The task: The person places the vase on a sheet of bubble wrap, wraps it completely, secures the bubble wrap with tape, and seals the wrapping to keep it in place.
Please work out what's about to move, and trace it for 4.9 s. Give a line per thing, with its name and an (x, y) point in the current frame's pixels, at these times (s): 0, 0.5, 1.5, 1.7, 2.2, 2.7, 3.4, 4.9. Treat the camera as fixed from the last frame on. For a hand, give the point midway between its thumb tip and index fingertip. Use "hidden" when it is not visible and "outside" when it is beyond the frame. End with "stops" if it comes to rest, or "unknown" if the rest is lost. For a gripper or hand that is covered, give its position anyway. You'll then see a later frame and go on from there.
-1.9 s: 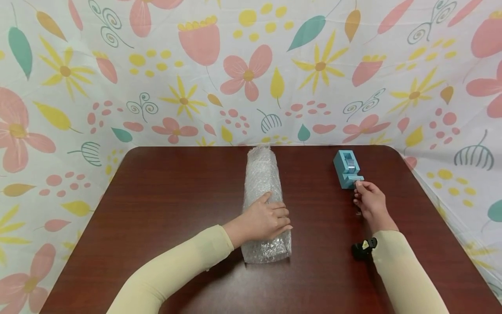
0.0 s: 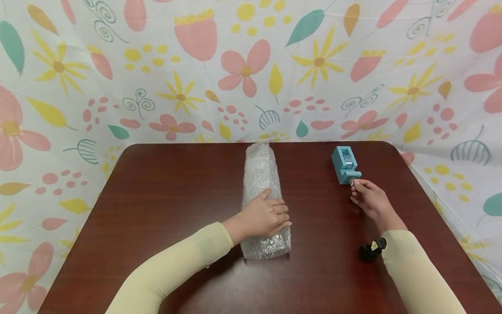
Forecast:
piece of clear tape: (353, 183) (372, 174) (321, 163) (318, 159) (313, 157) (283, 168) (263, 175) (261, 179)
right hand: (361, 181) (381, 177) (331, 165) (328, 161) (321, 158) (293, 167) (271, 176) (276, 181)

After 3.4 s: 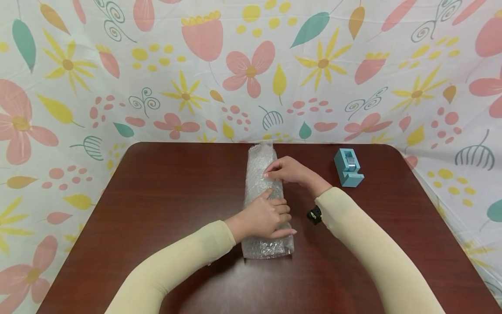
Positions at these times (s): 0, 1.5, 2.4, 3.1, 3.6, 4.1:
right hand: (273, 176) (278, 181) (280, 181) (285, 181) (286, 182) (288, 186)

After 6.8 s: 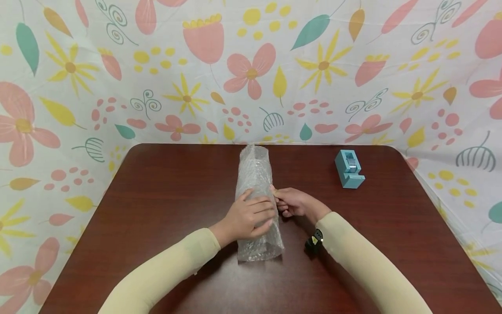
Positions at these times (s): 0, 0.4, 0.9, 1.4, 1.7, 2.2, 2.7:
left hand: (283, 217) (284, 218) (281, 200) (244, 197) (248, 199) (250, 191) unknown

